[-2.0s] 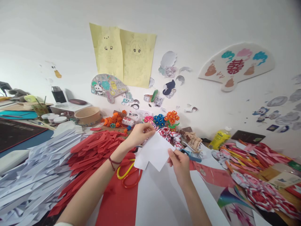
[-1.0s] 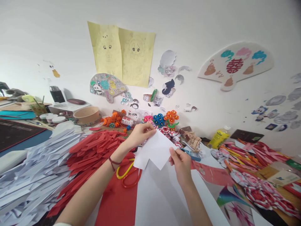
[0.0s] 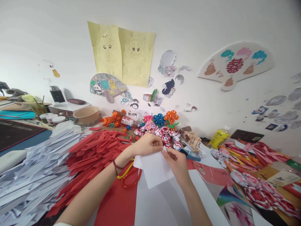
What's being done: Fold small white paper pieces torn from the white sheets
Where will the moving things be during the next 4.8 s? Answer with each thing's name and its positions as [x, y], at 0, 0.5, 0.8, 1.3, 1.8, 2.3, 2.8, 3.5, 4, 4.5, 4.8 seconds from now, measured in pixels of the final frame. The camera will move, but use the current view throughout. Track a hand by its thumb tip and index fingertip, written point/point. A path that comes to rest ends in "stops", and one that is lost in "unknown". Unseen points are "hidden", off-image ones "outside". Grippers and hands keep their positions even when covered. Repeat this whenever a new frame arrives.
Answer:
small white paper sheet: [157, 168] [157, 171] [157, 170] [158, 171] [164, 164] [167, 163] [172, 160] [162, 163] [163, 167] [166, 164] [170, 163]
left hand: [161, 148]/[161, 150] [162, 150]/[162, 152] [163, 151]/[161, 153] [165, 152]/[164, 154] [164, 152]/[164, 154] [164, 151]/[164, 154] [162, 149]/[161, 151] [169, 148]/[169, 149] [168, 150]/[168, 152] [167, 151]/[168, 153] [165, 150]/[166, 152]
right hand: [163, 152]/[161, 151] [164, 151]/[160, 152] [165, 151]/[163, 154] [166, 150]/[169, 158] [175, 150]/[179, 158] [177, 149]/[180, 157] [184, 148]/[187, 156] [173, 149]/[173, 152] [172, 150]/[172, 153] [178, 150]/[177, 155] [183, 149]/[182, 154]

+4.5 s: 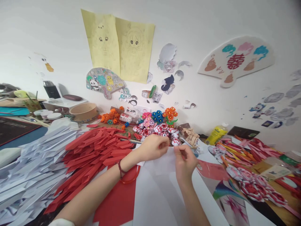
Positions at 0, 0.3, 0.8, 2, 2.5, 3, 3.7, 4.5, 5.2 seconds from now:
small white paper sheet: [165, 161] [168, 159] [173, 158] [151, 156] [152, 162] [153, 169] [146, 149] [162, 142] [166, 140]
left hand: [166, 148]/[167, 150] [164, 147]/[165, 149] [161, 144]/[162, 146] [159, 138]/[158, 139] [160, 142]/[158, 143] [162, 149]/[160, 149] [150, 130]/[149, 131] [159, 131]/[160, 128] [171, 150]/[172, 147]
right hand: [176, 146]/[176, 152] [182, 146]/[181, 151] [187, 145]/[187, 149] [165, 147]/[165, 152] [163, 149]/[162, 150] [162, 151]/[161, 154] [166, 153]/[166, 158] [172, 143]/[171, 148] [175, 142]/[172, 145]

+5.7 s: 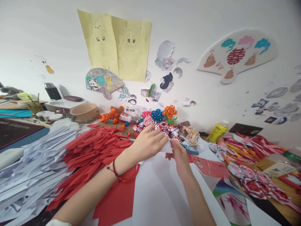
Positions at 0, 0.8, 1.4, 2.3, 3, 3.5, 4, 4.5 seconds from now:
small white paper sheet: [163, 146] [159, 144] [164, 153] [164, 156] [149, 177] [146, 183] [154, 160] [151, 167]
left hand: [164, 140]/[163, 142] [161, 132]/[161, 138] [166, 147]/[165, 146] [166, 143]/[163, 142] [146, 158]/[148, 161] [141, 167]/[143, 170] [137, 156]/[138, 160] [142, 160]/[141, 162]
right hand: [172, 139]/[169, 146] [159, 154]/[156, 144] [164, 147]/[165, 148] [171, 143]/[172, 141] [150, 154]/[155, 157] [151, 160]/[155, 168] [170, 149]/[173, 154] [159, 154]/[164, 160]

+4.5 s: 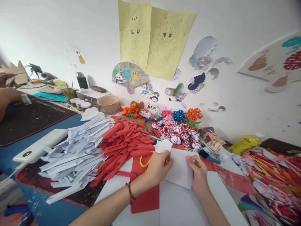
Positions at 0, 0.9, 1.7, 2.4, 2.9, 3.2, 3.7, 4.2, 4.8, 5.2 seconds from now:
small white paper sheet: [179, 168] [178, 177] [179, 181] [178, 164] [172, 169] [172, 171] [170, 167] [171, 165] [163, 152] [169, 155]
left hand: [171, 160]/[170, 162] [171, 163]/[167, 165] [173, 166]/[170, 169] [175, 151]/[174, 150] [171, 151]/[166, 157] [172, 154]/[168, 159] [168, 151]/[167, 155] [169, 150]/[169, 154] [158, 139]/[159, 140] [161, 139]/[162, 140]
right hand: [187, 157]/[191, 163] [179, 161]/[177, 161] [179, 162]/[177, 163] [181, 151]/[180, 149] [177, 155]/[175, 153] [177, 156]/[176, 158] [179, 160]/[179, 162] [183, 161]/[182, 162] [191, 158]/[189, 159] [185, 161]/[180, 168]

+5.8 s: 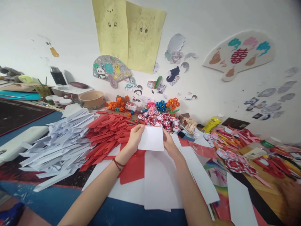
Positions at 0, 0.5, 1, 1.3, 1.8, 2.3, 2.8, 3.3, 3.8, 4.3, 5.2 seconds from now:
small white paper sheet: [151, 138] [155, 143] [157, 139] [155, 137] [154, 139] [155, 155] [153, 153] stops
left hand: [145, 127]/[147, 128] [148, 131]/[151, 133] [153, 133]/[151, 135] [149, 129]/[147, 137] [146, 130]/[146, 119] [154, 139]/[153, 138] [150, 134]/[149, 135] [150, 133]/[149, 136] [154, 137]/[154, 138] [155, 137]/[156, 140] [156, 135]/[155, 137]
right hand: [155, 139]/[155, 127] [159, 139]/[157, 134] [160, 133]/[159, 135] [162, 132]/[159, 133] [159, 136]/[158, 141] [154, 145]/[157, 148] [156, 140]/[154, 141] [155, 138]/[154, 140] [157, 137]/[155, 140] [157, 138]/[157, 142] [158, 136]/[156, 139]

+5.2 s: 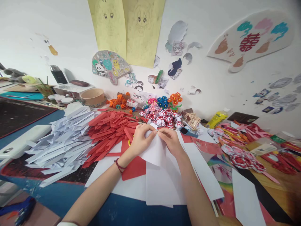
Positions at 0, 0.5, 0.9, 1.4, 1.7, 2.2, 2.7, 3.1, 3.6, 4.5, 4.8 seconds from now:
small white paper sheet: [152, 151] [152, 149] [152, 147] [158, 142] [155, 143] [154, 140] [150, 141] [151, 140] [149, 141] [148, 143] [147, 143]
left hand: [156, 131]/[156, 133] [156, 130]/[156, 132] [155, 132]/[154, 133] [153, 129]/[152, 130] [152, 131]/[151, 129] [148, 131]/[147, 126] [143, 132]/[141, 136] [142, 134]/[140, 137] [140, 133]/[138, 137] [139, 141]/[133, 147] [139, 142]/[132, 147]
right hand: [159, 133]/[157, 136] [159, 132]/[157, 135] [162, 132]/[161, 134] [166, 129]/[165, 132] [167, 129]/[165, 132] [165, 130]/[165, 129] [160, 133]/[161, 137] stops

